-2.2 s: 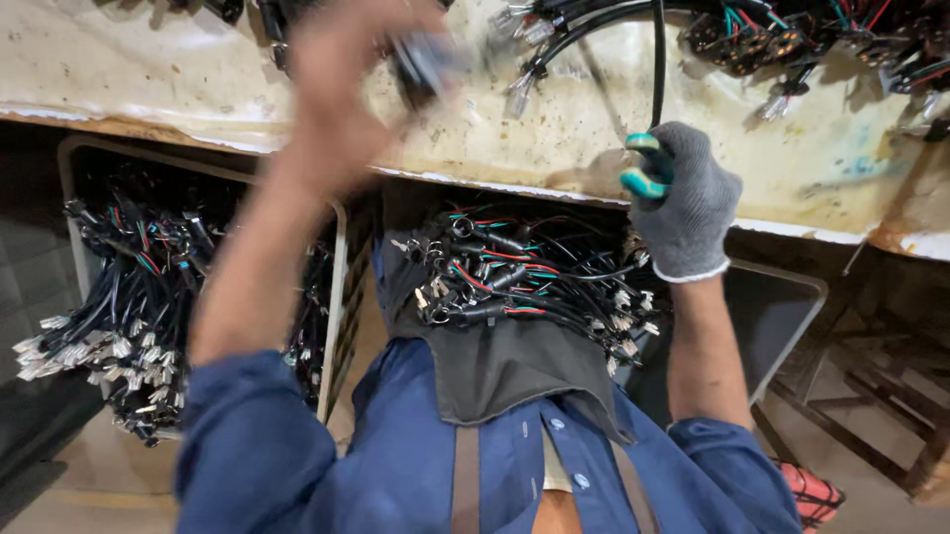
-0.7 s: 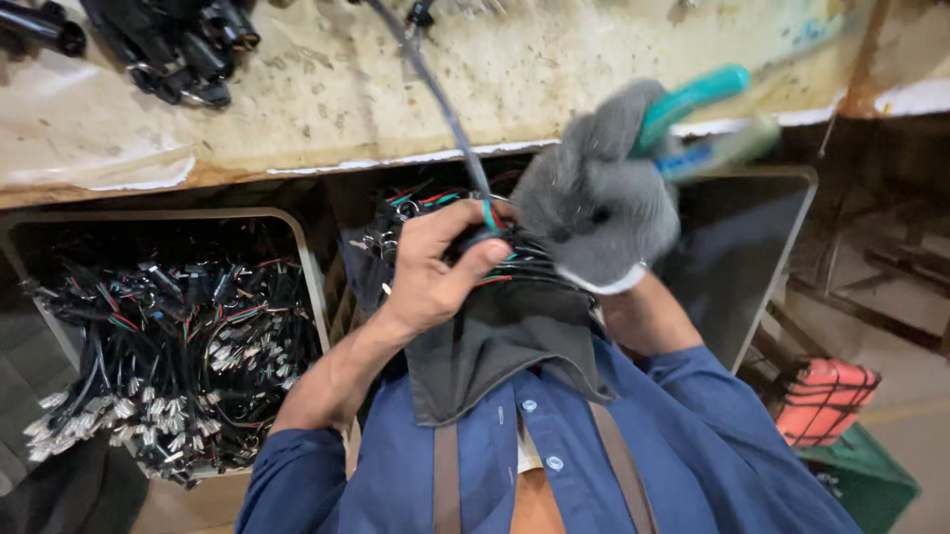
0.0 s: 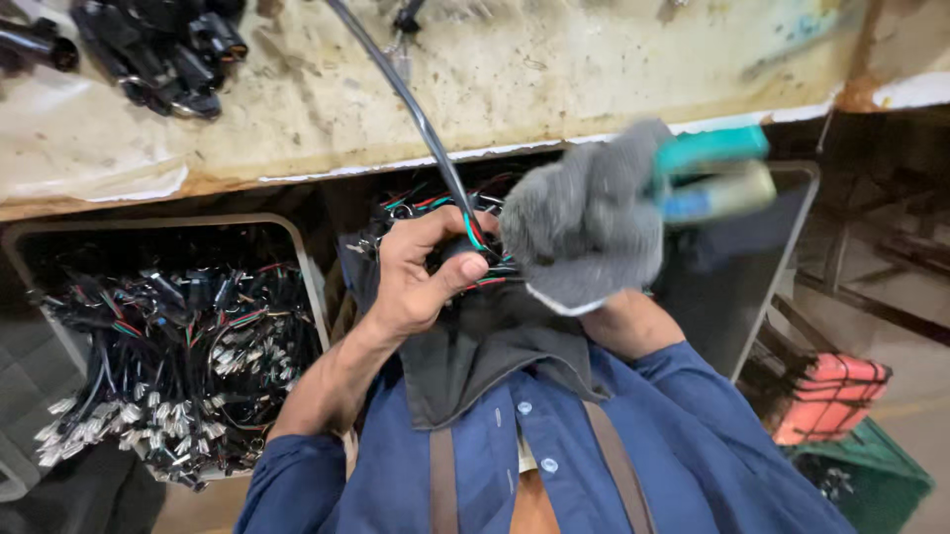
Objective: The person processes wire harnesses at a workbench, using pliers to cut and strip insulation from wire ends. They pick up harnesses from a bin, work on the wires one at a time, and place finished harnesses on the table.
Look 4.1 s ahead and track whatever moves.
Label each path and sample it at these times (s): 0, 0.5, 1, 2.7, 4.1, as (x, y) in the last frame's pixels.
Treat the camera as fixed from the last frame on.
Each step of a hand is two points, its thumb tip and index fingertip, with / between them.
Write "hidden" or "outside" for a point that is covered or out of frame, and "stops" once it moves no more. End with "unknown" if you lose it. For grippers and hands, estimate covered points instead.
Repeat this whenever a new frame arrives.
teal-handled pliers: (686, 178) (631, 138) (589, 106) (611, 3) (578, 226)
black wire harness: (416, 113) (523, 232) hidden hidden hidden
black wire harness: hidden hidden outside (530, 224) hidden
left hand: (493, 263)/(495, 220) (451, 276)/(452, 225) unknown

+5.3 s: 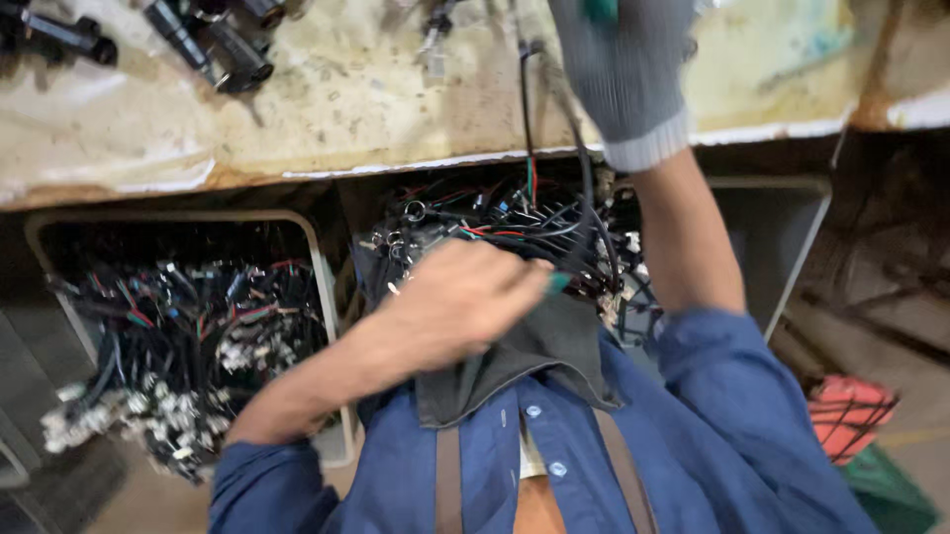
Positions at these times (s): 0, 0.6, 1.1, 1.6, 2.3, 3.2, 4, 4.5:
teal-handled pliers: (600, 9) (506, 74) (513, 72) (555, 84) (611, 99) (764, 236) (613, 100) (546, 174)
black wire harness: (588, 208) (550, 282) (546, 279) (544, 272) (544, 272) (544, 272) (544, 272) hidden
black wire harness: (525, 111) (519, 175) hidden hidden hidden hidden hidden hidden
black wire harness: hidden hidden hidden (585, 36) (546, 11) (386, 134) (567, 253) hidden
black ignition lock barrel: hidden hidden hidden (228, 50) (270, 81) (486, 248) hidden hidden
black wire harness: hidden hidden hidden hidden hidden hidden (603, 2) (575, 21)
left hand: (510, 302)/(550, 258) (417, 358)/(420, 343) (411, 350)/(428, 334) (252, 122)/(250, 68) (319, 111)/(268, 66) (508, 255)/(513, 214) (485, 283)/(528, 224) unknown
right hand: (540, 29)/(551, 13) (518, 88)/(519, 41) (521, 84)/(518, 50) unknown

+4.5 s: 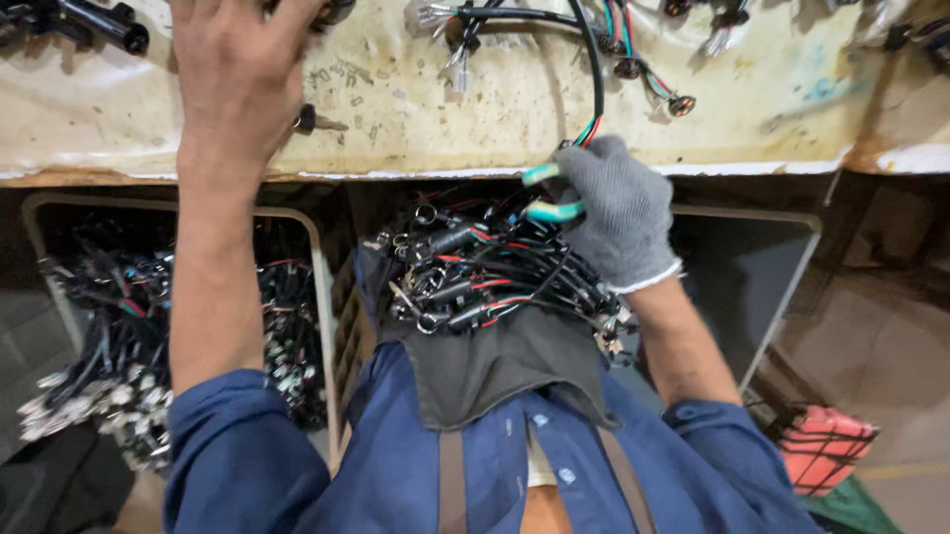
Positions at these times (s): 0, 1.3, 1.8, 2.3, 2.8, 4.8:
teal-handled pliers: (555, 193) (660, 218) (653, 91) (615, 75) (568, 147) (582, 161)
black wire harness: (592, 52) (562, 104) (559, 122) (567, 263) (567, 263) hidden
black ignition lock barrel: hidden (507, 233) (512, 296) (459, 322) (459, 322) hidden
black wire harness: hidden hidden hidden (568, 43) (596, 35) hidden
right hand: (559, 189)/(561, 163) (597, 216)/(598, 213) (589, 113)/(595, 118) (647, 97)/(637, 40) (579, 152)/(597, 128) (593, 152)/(599, 123)

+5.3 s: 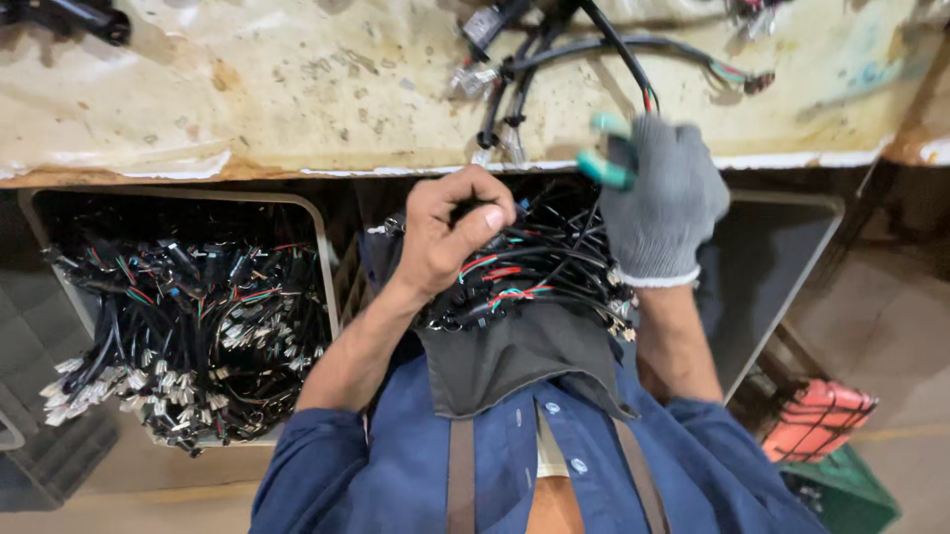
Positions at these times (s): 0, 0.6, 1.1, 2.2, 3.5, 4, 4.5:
teal-handled pliers: (610, 153) (575, 266) (711, 93) (610, 110) (726, 101) (666, 156) (717, 145)
black wire harness: (612, 37) (542, 75) (526, 95) (557, 273) hidden hidden hidden
black ignition lock barrel: (468, 212) (494, 228) (490, 241) hidden hidden hidden hidden
black wire harness: hidden hidden hidden (574, 26) (565, 275) hidden hidden
black wire harness: (623, 42) (623, 42) (623, 42) (623, 42) (623, 42) (591, 89) (562, 116)
left hand: (497, 213)/(503, 208) (524, 220)/(532, 188) (504, 244)/(520, 196) (291, 8)/outside (490, 262)/(510, 187) unknown
right hand: (602, 138)/(630, 131) (545, 233)/(545, 226) (559, 151)/(576, 133) (607, 122)/(644, 87) (702, 96)/(725, 71) (668, 131)/(687, 117) (654, 124)/(667, 104)

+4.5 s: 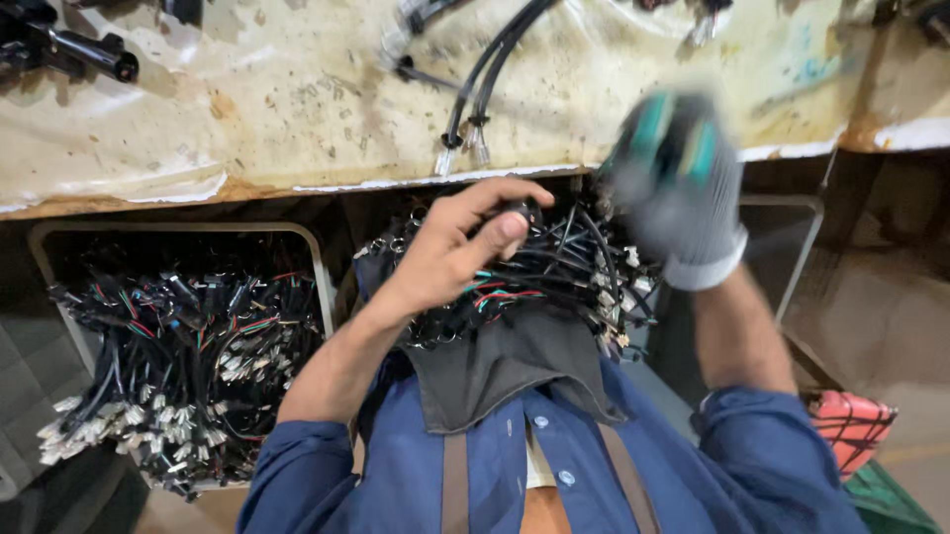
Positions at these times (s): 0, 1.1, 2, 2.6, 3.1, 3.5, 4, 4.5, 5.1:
teal-handled pliers: (671, 141) (733, 260) (589, 137) (648, 118) (618, 123) (625, 140) (642, 139) (571, 281) (744, 263)
black wire harness: (512, 111) (435, 210) hidden hidden hidden hidden hidden hidden hidden
black ignition lock barrel: (512, 218) (490, 248) hidden hidden hidden hidden hidden hidden hidden
black wire harness: hidden hidden hidden (680, 32) (638, 30) (637, 51) (652, 60) (568, 137) (479, 163)
black ignition lock barrel: hidden hidden hidden (286, 62) (369, 183) (448, 222) (517, 227) (508, 233) (510, 261)
left hand: (523, 221)/(540, 199) (509, 254)/(523, 227) unknown
right hand: (612, 127)/(621, 108) (577, 231)/(591, 218) (633, 41)/(641, 19) (648, 93)/(670, 59) (609, 132)/(627, 104) (621, 140)/(643, 118) (644, 152)/(668, 140) (566, 215)/(569, 198) (602, 228)/(605, 209)

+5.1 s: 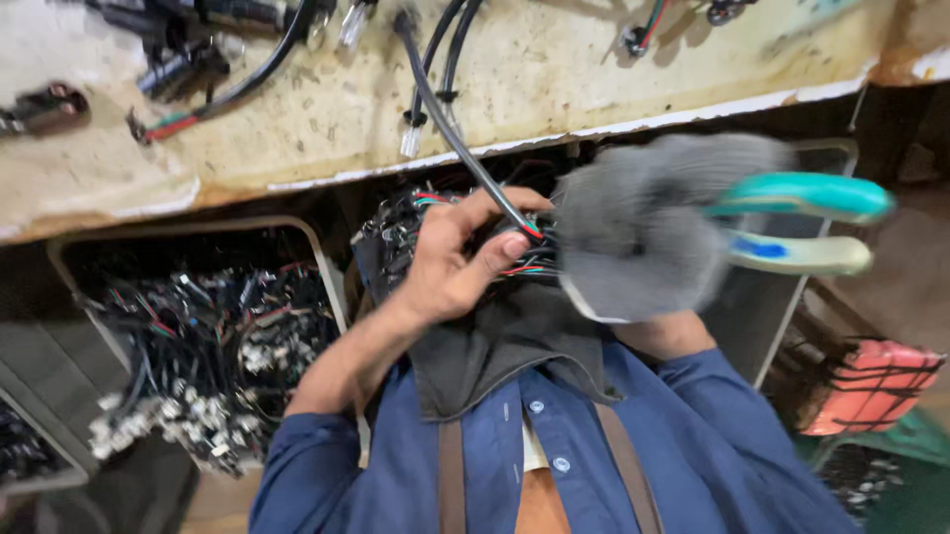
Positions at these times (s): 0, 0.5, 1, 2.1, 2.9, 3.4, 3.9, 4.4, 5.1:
teal-handled pliers: (750, 223) (725, 70) (503, 192) (574, 106) (549, 231) (743, 34) outside (648, 88) (503, 149)
black wire harness: (260, 77) (260, 77) (339, 38) outside (425, 103) (492, 172) (538, 222) (538, 222) hidden
black ignition lock barrel: (181, 71) (181, 71) (252, 98) (481, 196) (469, 218) (450, 208) (432, 200) (432, 200) hidden
black wire harness: hidden hidden hidden hidden hidden hidden (760, 22) (430, 31) (412, 42)
black ignition lock barrel: (45, 111) (45, 111) (45, 111) (45, 111) (45, 111) (45, 111) (45, 111) (215, 87) (330, 132)
left hand: (515, 233)/(526, 202) (528, 276)/(548, 209) (320, 114)/(311, 97) (476, 223)/(491, 156) (492, 209)/(493, 182) (548, 283)/(555, 194) (115, 89)/outside (212, 97)/(188, 66) (302, 136)/(330, 93)
right hand: (592, 194)/(595, 173) (664, 82)/(665, 50) (490, 184)/(477, 154) (584, 122)/(599, 93) (523, 214)/(527, 190) (657, 61)/(671, 37) outside (621, 58)/(631, 33) (538, 126)/(535, 107)

